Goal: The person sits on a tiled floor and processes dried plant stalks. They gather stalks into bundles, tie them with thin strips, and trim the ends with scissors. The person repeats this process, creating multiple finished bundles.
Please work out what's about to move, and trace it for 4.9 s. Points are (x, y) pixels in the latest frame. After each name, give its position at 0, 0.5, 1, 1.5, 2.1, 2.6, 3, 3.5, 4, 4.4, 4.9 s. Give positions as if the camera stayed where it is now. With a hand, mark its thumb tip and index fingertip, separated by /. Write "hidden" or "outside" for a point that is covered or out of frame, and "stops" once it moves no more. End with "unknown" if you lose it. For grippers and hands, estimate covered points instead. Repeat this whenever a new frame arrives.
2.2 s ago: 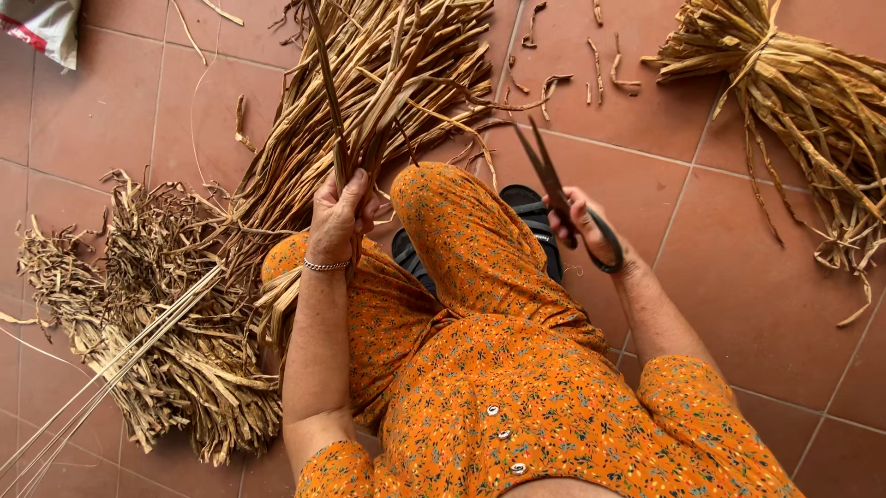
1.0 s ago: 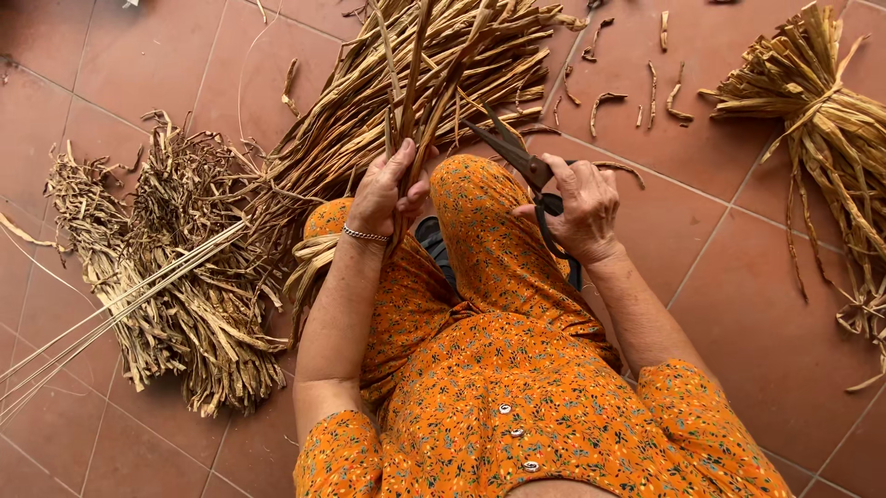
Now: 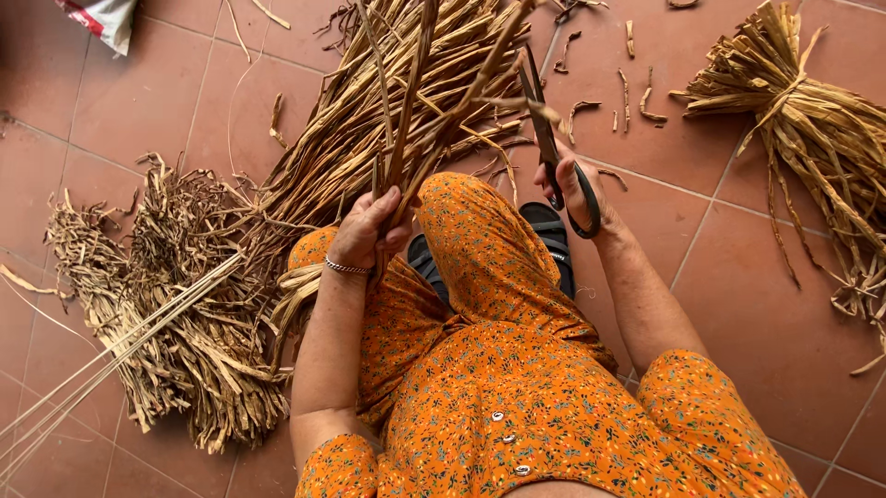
large black-handled scissors: (551, 155) (586, 136) (537, 212) (526, 211) (585, 187) (580, 160) (577, 174) (593, 225) (624, 241) (628, 270) (621, 286)
bunch of dried stalks: (388, 194) (389, 206) (376, 199) (402, 202) (401, 192) (425, 204) (425, 202) (405, 187) (391, 187) (389, 188) (398, 187)
left hand: (394, 189)/(414, 205) (395, 201)/(412, 217) (382, 183)/(401, 204) (414, 207)/(421, 217) (416, 194)/(427, 187) (436, 208)/(434, 183) (433, 207)/(434, 182) (420, 188)/(424, 179) (395, 171)/(408, 178) (388, 168)/(404, 177) (413, 182)/(418, 176)
right hand: (567, 163)/(541, 136) (599, 141)/(566, 138) (557, 224)/(523, 198) (566, 209)/(503, 213) (604, 198)/(565, 191) (581, 188)/(580, 136) (573, 196)/(565, 170) (576, 238)/(597, 220) (604, 247)/(628, 242) (609, 272)/(641, 251) (599, 253)/(609, 250)

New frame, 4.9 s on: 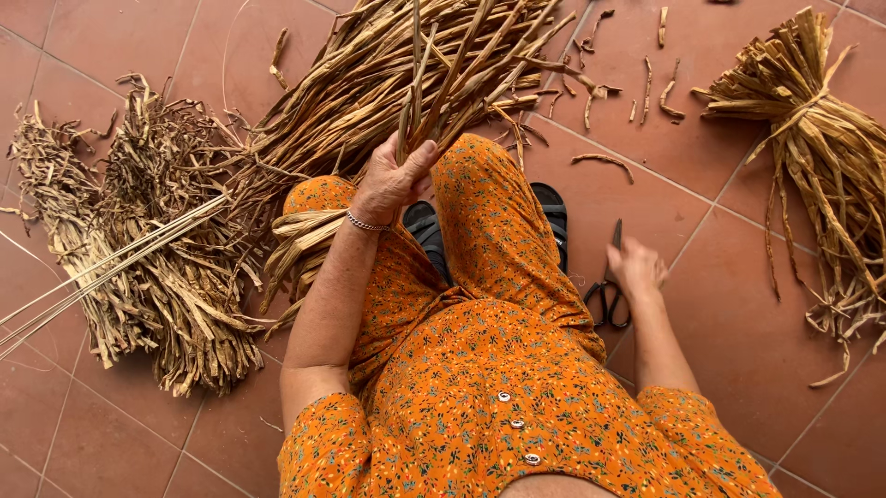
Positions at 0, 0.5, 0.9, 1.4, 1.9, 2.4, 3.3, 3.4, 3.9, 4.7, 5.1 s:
bunch of dried stalks: (413, 149) (426, 154) (436, 153) (528, 178) (560, 233) (756, 259) (744, 253) stops
bunch of dried stalks: hidden hidden hidden hidden hidden hidden hidden hidden (430, 156) (442, 163) (451, 137)
left hand: (429, 145)/(433, 141) (442, 155)/(451, 149) (453, 158)/(458, 157) (595, 189)/(583, 156) (643, 290)/(696, 223) (509, 245)/(520, 219) (407, 100)/(403, 90) (418, 101)/(416, 93) (449, 164)/(437, 125) (450, 163)/(443, 148) (455, 153)/(462, 140)
right hand: (601, 247)/(612, 246) (520, 115)/(518, 114) (575, 109)/(564, 123) (442, 207)/(423, 158) (543, 235)/(500, 217) (778, 243)/(763, 239) (729, 227)/(716, 242) (729, 181)/(723, 185) outside outside (489, 22)/(500, 8)

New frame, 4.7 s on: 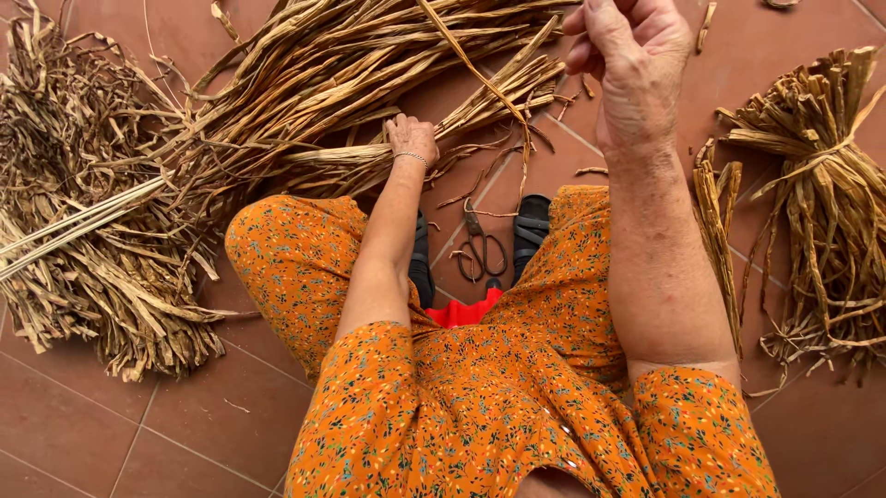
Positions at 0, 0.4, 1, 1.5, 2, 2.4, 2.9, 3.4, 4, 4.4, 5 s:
bunch of dried stalks: (422, 138) (440, 131) (426, 99) (458, 85) (496, 95) (465, 136) (477, 125) (555, 77) (494, 81) (494, 92) (498, 90)
left hand: (432, 140)/(424, 120) (441, 139)/(449, 121) (451, 84)/(447, 91) (439, 116)/(431, 85) (426, 41)/(478, 10) outside outside (254, 20)/outside (465, 78)/(474, 67) (493, 143)/(455, 86) (473, 115)/(481, 101)
right hand: outside/(589, 3) (508, 8)/outside (439, 80)/(435, 82) (492, 69)/(460, 14) (470, 85)/(463, 57) (450, 131)/(436, 90) (458, 108)/(458, 93) (591, 5)/(572, 3) (513, 42)/(491, 26) (532, 22)/(507, 11) (508, 40)/outside

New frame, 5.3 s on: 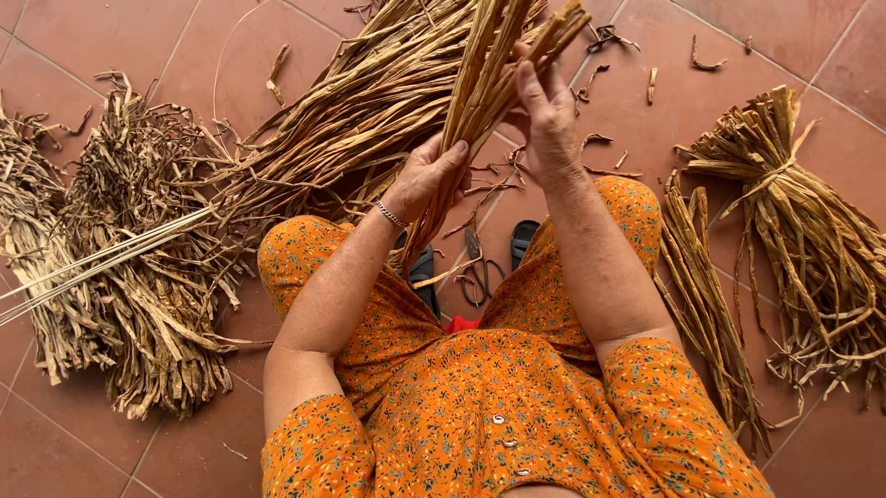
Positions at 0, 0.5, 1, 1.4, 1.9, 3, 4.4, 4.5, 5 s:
bunch of dried stalks: (464, 131) (461, 141) (470, 134) (466, 128) (470, 126) (393, 102) (206, 16) (159, 80) (326, 208)
left hand: (464, 145)/(471, 147) (467, 157)/(471, 140) (469, 160)/(477, 144) (470, 159)/(473, 143) (481, 168)/(466, 113) (446, 110)/(443, 70) unknown
right hand: (519, 76)/(512, 55) (520, 78)/(517, 73) (528, 63)/(519, 67) (524, 53)/(511, 52) (464, 82)/(458, 65) (349, 34)/(331, 19) (386, 19)/(395, 10) outside (464, 85)/(490, 96)

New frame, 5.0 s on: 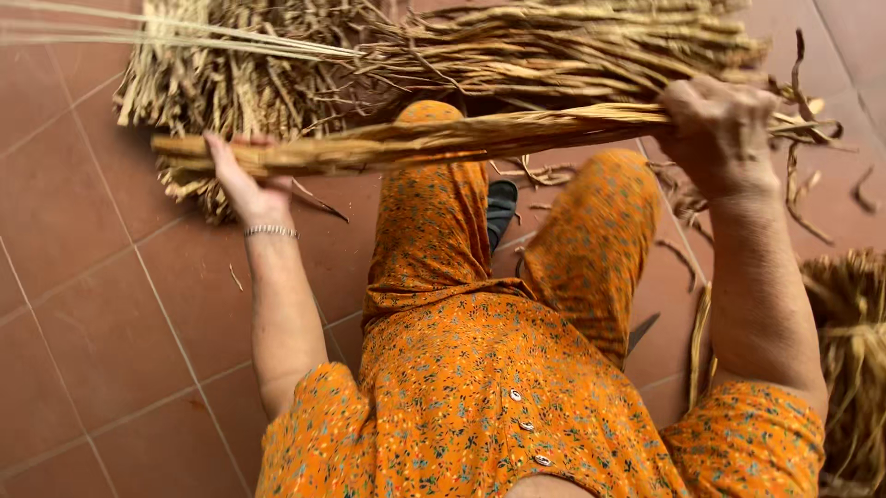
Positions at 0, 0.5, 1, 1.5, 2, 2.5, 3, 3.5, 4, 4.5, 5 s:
large black-handled scissors: (641, 332) (641, 332) (641, 332) (641, 332) (641, 332) (641, 332) (641, 332) (641, 332) (637, 375) (742, 345) (659, 197)
bunch of dried stalks: (478, 136) (528, 170) (540, 178) (526, 142) (518, 131) (513, 109) (465, 67) (475, 86) (505, 84) (508, 76) (462, 63)
single dried stalk strip: hidden hidden hidden hidden hidden (854, 212) outside (830, 176) stops
left hand: (200, 135)/(235, 142) (387, 229)/(381, 223) (494, 195)/(521, 165) (519, 171)/(527, 167) (516, 156)/(516, 153) (526, 121)/(511, 133) (486, 62)/(470, 90) (496, 96)/(489, 105) (523, 106)/(525, 85) (536, 93)/(540, 63) (485, 85)/(493, 67)
right hand: (668, 101)/(684, 125) (637, 146)/(636, 174) (611, 144)/(620, 163) (808, 131)/(806, 130) (769, 203)/(807, 190) (815, 193)/(818, 202) outside/(884, 262) (653, 332)/(654, 340) (593, 368)/(623, 372) (731, 358)/(702, 330) (666, 202)/(601, 180)

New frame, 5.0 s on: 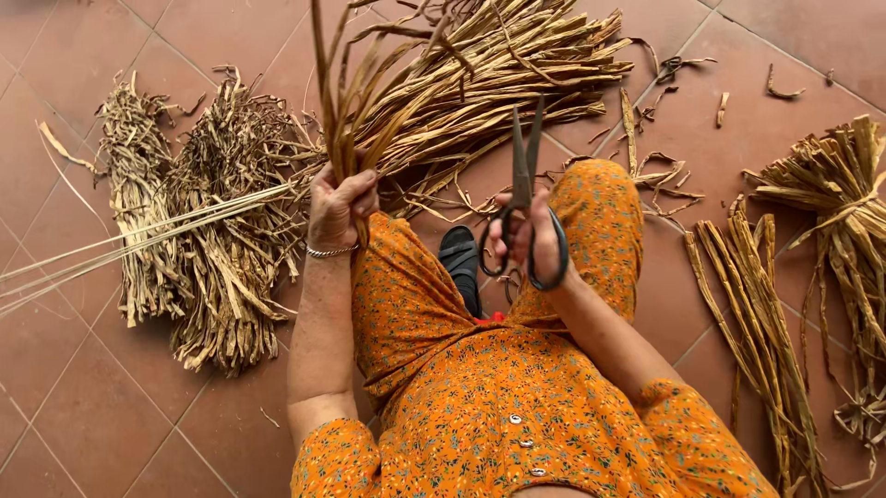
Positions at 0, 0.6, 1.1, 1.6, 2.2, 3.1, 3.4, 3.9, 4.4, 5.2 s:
large black-handled scissors: (523, 196) (549, 122) (506, 144) (527, 116) (522, 137) (541, 110) (543, 83) (544, 94) (466, 150) (504, 125)
bunch of dried stalks: (343, 166) (345, 170) (361, 161) (376, 158) (395, 165) (407, 162) (403, 148) (326, 132) (296, 150) (344, 159)
left hand: (369, 173)/(369, 158) (351, 164)/(368, 169) (374, 162)/(383, 165) (381, 154)/(396, 141) (405, 169)/(420, 158) (416, 164)/(430, 155) (420, 151)/(432, 143) (347, 126)/(359, 120) (317, 142)/(328, 143) (365, 162)/(373, 160)
right hand: (551, 193)/(500, 197) (577, 112)/(526, 127) (538, 155)/(488, 144) (540, 124)/(503, 128) (542, 130)/(509, 149) (547, 128)/(535, 100) (553, 87)/(527, 95) (554, 112)/(517, 97) (493, 160)/(452, 156) (536, 131)/(481, 141)

